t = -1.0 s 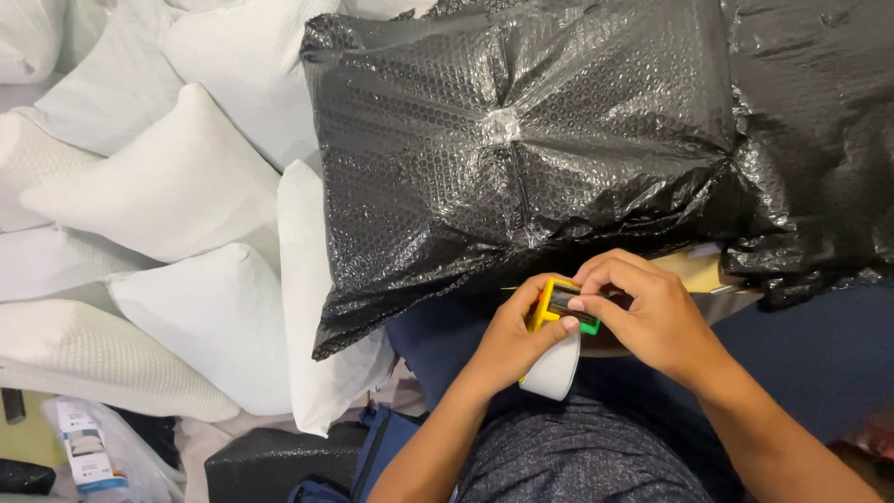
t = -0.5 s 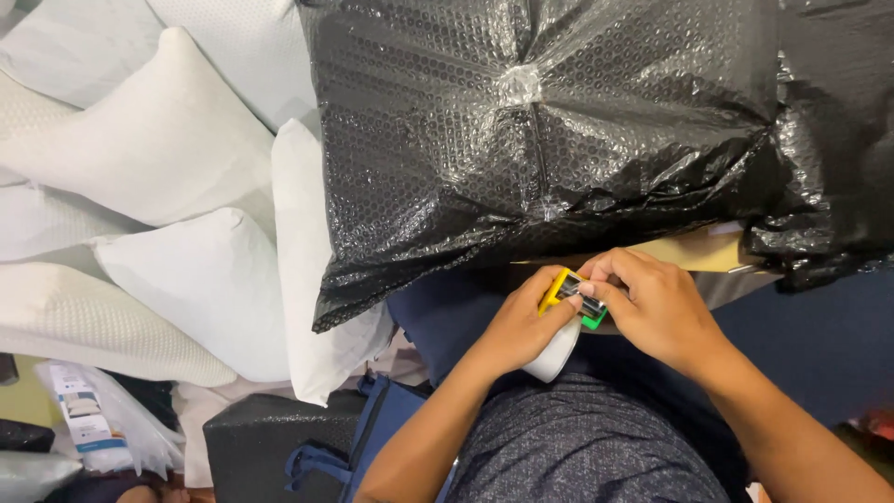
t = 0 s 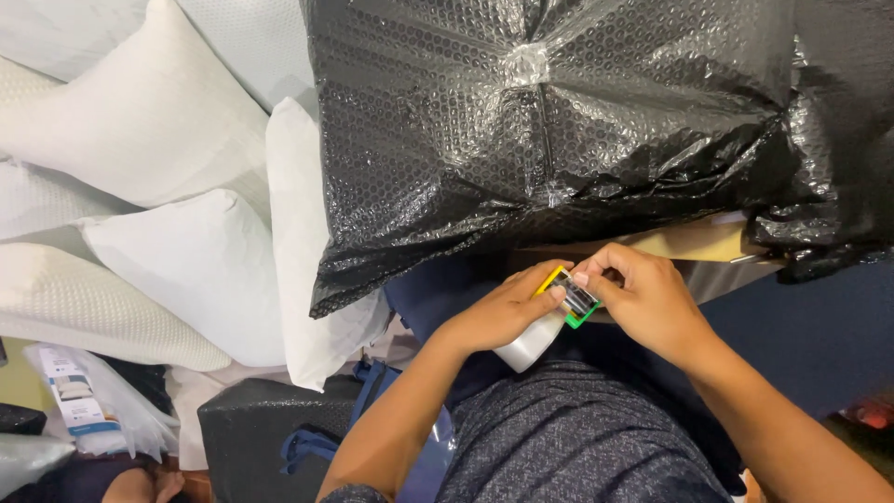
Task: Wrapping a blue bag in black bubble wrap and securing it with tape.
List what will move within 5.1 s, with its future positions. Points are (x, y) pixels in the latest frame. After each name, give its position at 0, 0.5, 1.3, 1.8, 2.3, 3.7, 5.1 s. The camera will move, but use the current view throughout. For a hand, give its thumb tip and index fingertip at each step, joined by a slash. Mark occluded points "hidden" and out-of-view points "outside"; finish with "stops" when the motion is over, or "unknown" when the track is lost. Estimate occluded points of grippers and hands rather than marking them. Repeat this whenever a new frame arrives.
yellow and green tape dispenser with clear tape roll: (549, 319) (551, 321) (538, 319) (536, 325) (530, 323) (531, 305) outside
short strip of clear tape: hidden hidden hidden hidden (563, 278) (583, 274) outside
left hand: (568, 290)/(573, 268) (555, 298)/(562, 284) (550, 280)/(567, 280) (556, 302)/(565, 294) (548, 300)/(555, 295) (546, 289)/(559, 270) (521, 260)/(568, 243)
right hand: (583, 284)/(592, 287) (583, 280)/(584, 294) (583, 281)/(588, 288) (585, 279)/(585, 287) (588, 267)/(575, 282) (591, 284)/(588, 278) outside

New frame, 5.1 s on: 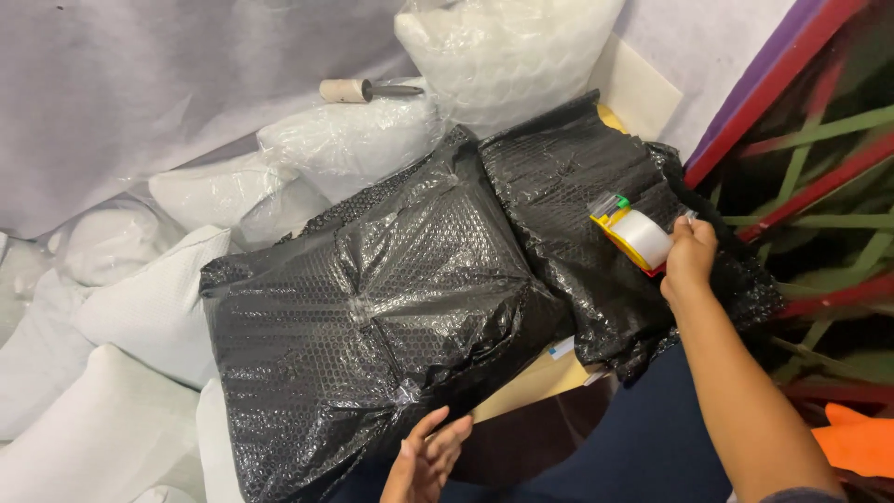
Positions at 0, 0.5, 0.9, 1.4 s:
short strip of clear tape: (689, 218) (696, 232) (548, 352) (426, 470)
left hand: (405, 445)/(443, 413) (405, 476)/(426, 446) (470, 448)/(456, 404) (408, 463)/(413, 459)
right hand: (686, 219)/(676, 220) (693, 237)/(699, 241) (549, 356)/(552, 345) (437, 499)/(428, 434)

